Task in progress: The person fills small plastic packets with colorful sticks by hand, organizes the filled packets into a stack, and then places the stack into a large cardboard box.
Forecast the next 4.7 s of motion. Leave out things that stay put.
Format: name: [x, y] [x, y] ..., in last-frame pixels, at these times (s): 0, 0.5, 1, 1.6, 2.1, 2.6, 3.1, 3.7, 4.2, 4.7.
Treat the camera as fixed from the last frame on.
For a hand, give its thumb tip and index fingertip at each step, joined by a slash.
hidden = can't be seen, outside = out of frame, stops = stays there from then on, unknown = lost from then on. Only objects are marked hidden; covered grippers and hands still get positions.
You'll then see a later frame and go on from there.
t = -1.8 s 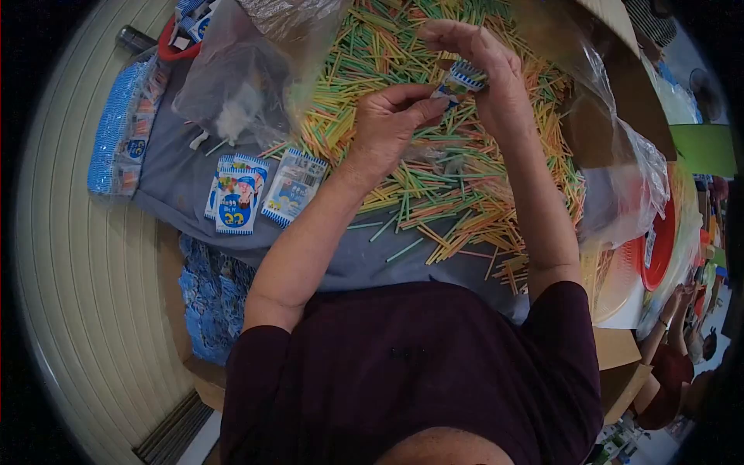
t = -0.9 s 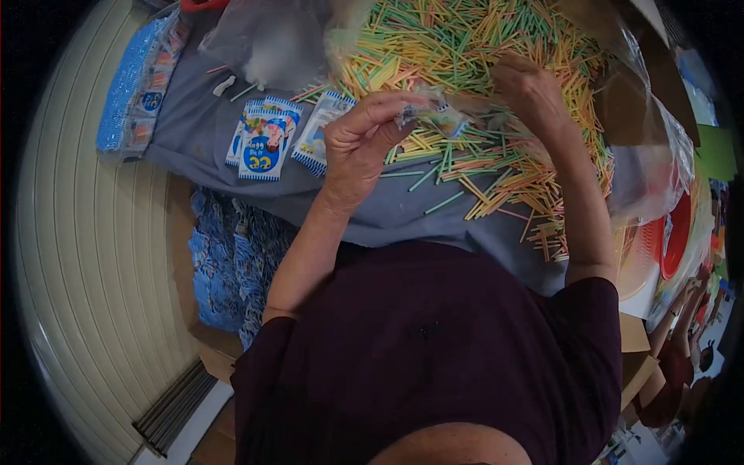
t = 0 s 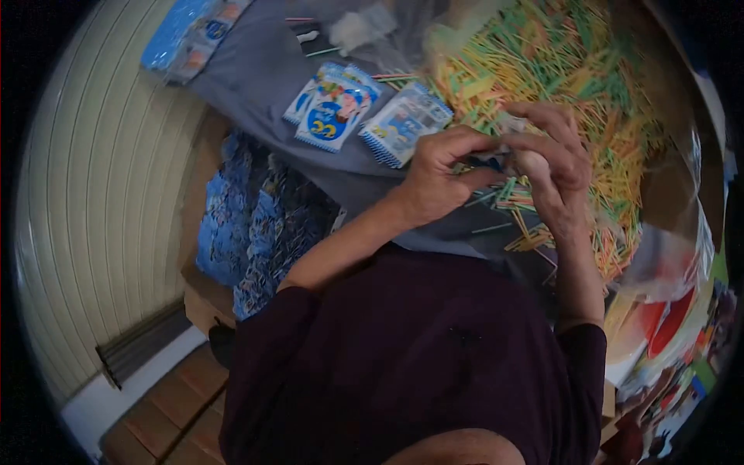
small blue and white packet: [493, 156] [437, 147] [335, 111] stops
small blue and white packet: [407, 122] [407, 122] [407, 122] [416, 119] [432, 120] [430, 118] [431, 125] [427, 119] [450, 130] [546, 128]
bunch of colorful sticks: hidden hidden hidden hidden [626, 71] [623, 96] [569, 124] [617, 126] [615, 123] [664, 150]
left hand: [496, 177]/[495, 147] [435, 167]/[431, 126] [332, 110]/[322, 93] [424, 144]/[427, 129] [422, 138]/[433, 125] [415, 141]/[422, 130] [417, 146]/[424, 137] [416, 148]/[422, 136] [430, 139]/[431, 126] [527, 135]/[530, 119]
right hand: [512, 153]/[509, 133] [462, 172]/[468, 126] [536, 152]/[518, 125] [594, 76]/[593, 64] [607, 70]/[603, 63] [612, 70]/[594, 62] [552, 121]/[559, 112] [613, 108]/[602, 106] [612, 100]/[598, 82] [672, 139]/[664, 125]

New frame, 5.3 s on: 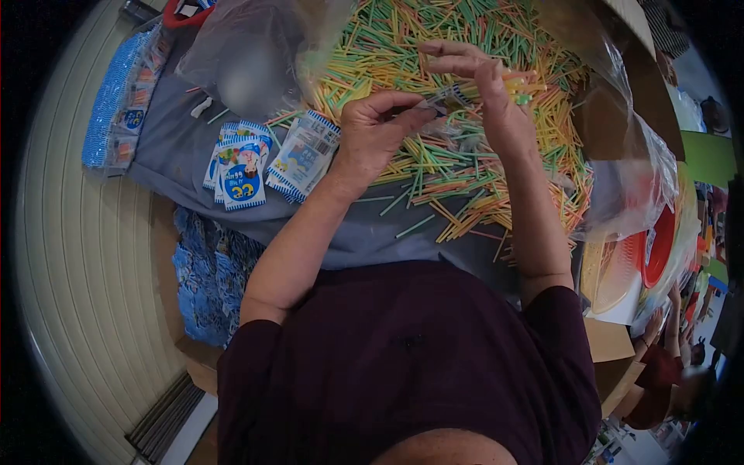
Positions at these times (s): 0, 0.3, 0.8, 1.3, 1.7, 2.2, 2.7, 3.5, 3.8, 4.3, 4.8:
small blue and white packet: [443, 100] [442, 92] [433, 89] [428, 93] [423, 87] [431, 85] [443, 60] [344, 144] [233, 161] [233, 172] [233, 172]
bunch of colorful sticks: [507, 86] [515, 83] [510, 77] [507, 85] [496, 69] [482, 69] [448, 49] hidden hidden hidden hidden
left hand: [427, 116]/[428, 99] [426, 109]/[427, 93] [414, 109]/[413, 92] [412, 110]/[411, 93] [411, 106]/[409, 91] [418, 101]/[418, 88] [438, 82]/[441, 63] [359, 153]/[359, 135] [249, 169]/[245, 161] [293, 165]/[274, 146] [312, 168]/[309, 163]
right hand: [489, 65]/[433, 61] [535, 61]/[446, 49] [532, 51]/[460, 36] [529, 76]/[455, 48] [521, 43]/[451, 38] [450, 48]/[418, 48] [462, 14]/[417, 16] [380, 150]/[357, 125] [369, 191]/[349, 173] [440, 106]/[427, 64] [418, 98]/[419, 68]

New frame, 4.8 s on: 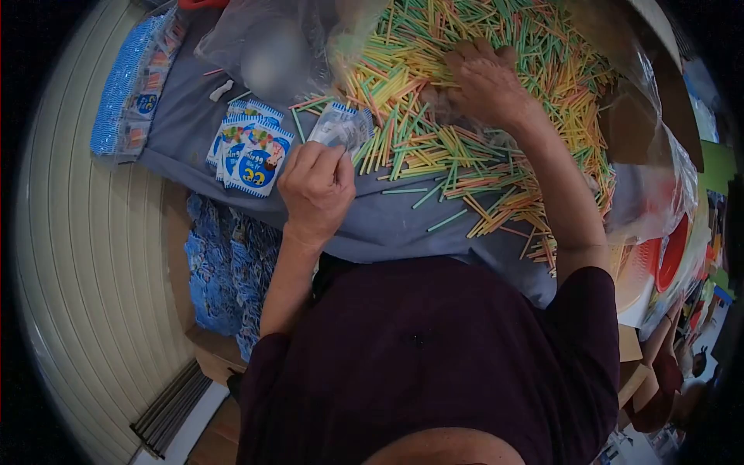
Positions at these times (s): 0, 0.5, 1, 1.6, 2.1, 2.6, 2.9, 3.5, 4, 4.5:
small blue and white packet: [338, 134] [339, 136] [346, 139] [359, 123] [495, 86] [499, 80] [522, 59] [277, 136] [257, 158] [257, 158]
bunch of colorful sticks: hidden [448, 67] [545, 38] [547, 54] [619, 82] [574, 62] [544, 43] hidden hidden hidden
bunch of colorful sticks: hidden hidden hidden hidden hidden hidden hidden hidden [496, 69] [536, 42]
left hand: [345, 156]/[342, 151] [341, 158]/[341, 147] [335, 156]/[338, 144] [340, 144]/[336, 136] [480, 100]/[476, 88] [490, 94]/[486, 85] [496, 80]/[497, 63] [280, 129]/[281, 106] [334, 157]/[325, 137] [344, 158]/[345, 153]
right hand: [453, 90]/[455, 60] [430, 77]/[437, 59] [505, 26]/[501, 20] [536, 37]/[506, 39] [622, 63]/[597, 44] [556, 43]/[506, 35] [573, 14]/outside [510, 83]/[506, 59] [484, 88]/[480, 66] [501, 43]/[498, 48]

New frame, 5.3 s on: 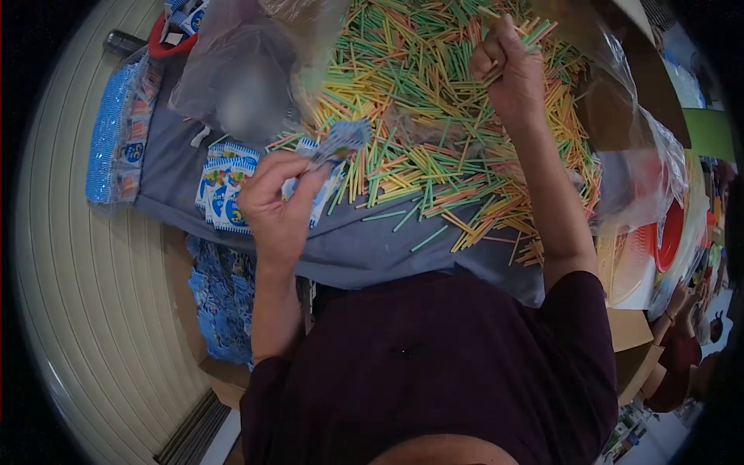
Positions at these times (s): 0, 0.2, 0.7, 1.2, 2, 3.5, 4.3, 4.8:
small blue and white packet: [335, 148] [411, 91] [452, 87] [454, 88] [452, 63] [409, 128] [306, 194] [242, 197]
bunch of colorful sticks: [520, 44] [539, 36] [544, 40] [527, 47] [478, 40] hidden hidden hidden
left hand: [323, 168]/[315, 163] [391, 111]/[384, 102] [432, 105]/[430, 94] [442, 106]/[438, 96] [442, 86]/[439, 69] [409, 135]/[409, 117] [299, 207]/[284, 187] [246, 202]/[219, 184]
right hand: [505, 20]/[488, 24] [527, 11]/[496, 7] outside/[503, 5] [547, 21]/[496, 27] [482, 13]/[424, 13] [436, 117]/[417, 105] [345, 204]/[327, 185] [512, 109]/[478, 89]

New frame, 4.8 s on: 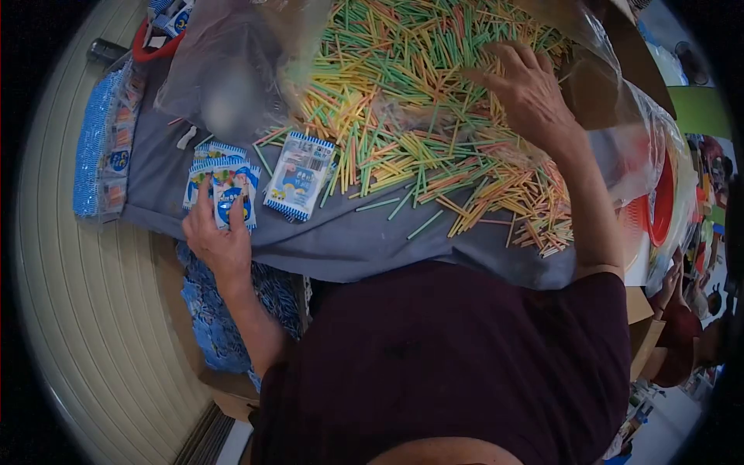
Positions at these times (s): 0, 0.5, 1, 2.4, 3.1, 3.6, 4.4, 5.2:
small blue and white packet: [300, 174] [303, 161] [302, 157] [447, 83] [387, 85] [347, 142] [238, 197] [238, 197]
small blue and white packet: hidden hidden hidden [292, 175] [292, 175] [292, 175] [292, 175] [300, 154]
bunch of colorful sticks: hidden [486, 67] [466, 16] [514, 58] [403, 77] hidden hidden hidden
left hand: [236, 200]/[208, 182] [317, 181]/[311, 164] [303, 174]/[303, 164] [446, 96]/[442, 83] [383, 104]/[375, 85] [327, 156]/[326, 137] [263, 193]/[249, 157] [304, 168]/[306, 157]
right hand: [499, 90]/[465, 73] [492, 88]/[472, 68] [425, 25]/[418, 22] [493, 40]/[440, 45] [483, 19]/[466, 4] [351, 166]/[344, 149] [509, 67]/[467, 47] [466, 52]/[454, 38]

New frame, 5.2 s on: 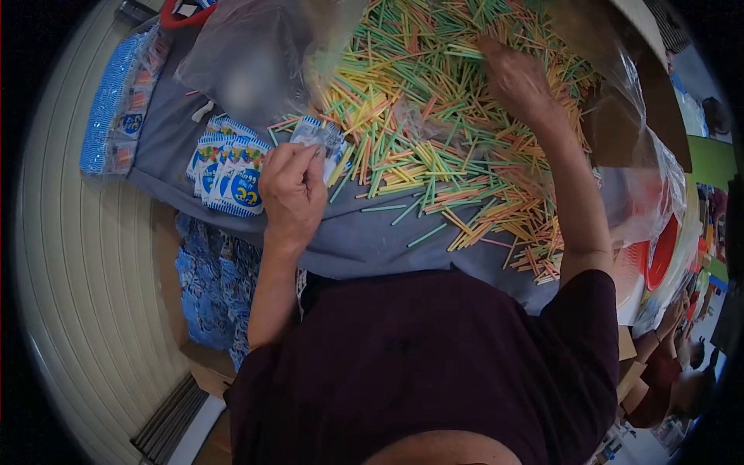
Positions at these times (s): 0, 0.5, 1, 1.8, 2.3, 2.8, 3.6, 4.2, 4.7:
small blue and white packet: [314, 144] [311, 142] [314, 147] [403, 116] [462, 85] [479, 69] [344, 147] [231, 175] [223, 175]
bunch of colorful sticks: hidden [479, 75] [489, 60] [538, 74] [537, 78] [486, 56] hidden hidden hidden
left hand: [316, 161]/[320, 151] [311, 163]/[313, 154] [308, 168]/[310, 159] [389, 138]/[388, 118] [454, 110]/[454, 93] [456, 77]/[466, 56] [369, 156]/[363, 134] [243, 167]/[233, 162] [289, 167]/[274, 147]
right hand: [496, 70]/[486, 54] [472, 101]/[471, 75] [487, 75]/[490, 49] [538, 47]/[523, 78] [511, 49]/[455, 52] [499, 18]/outside [386, 154]/[343, 118] [422, 151]/[393, 133] [556, 100]/[532, 78]

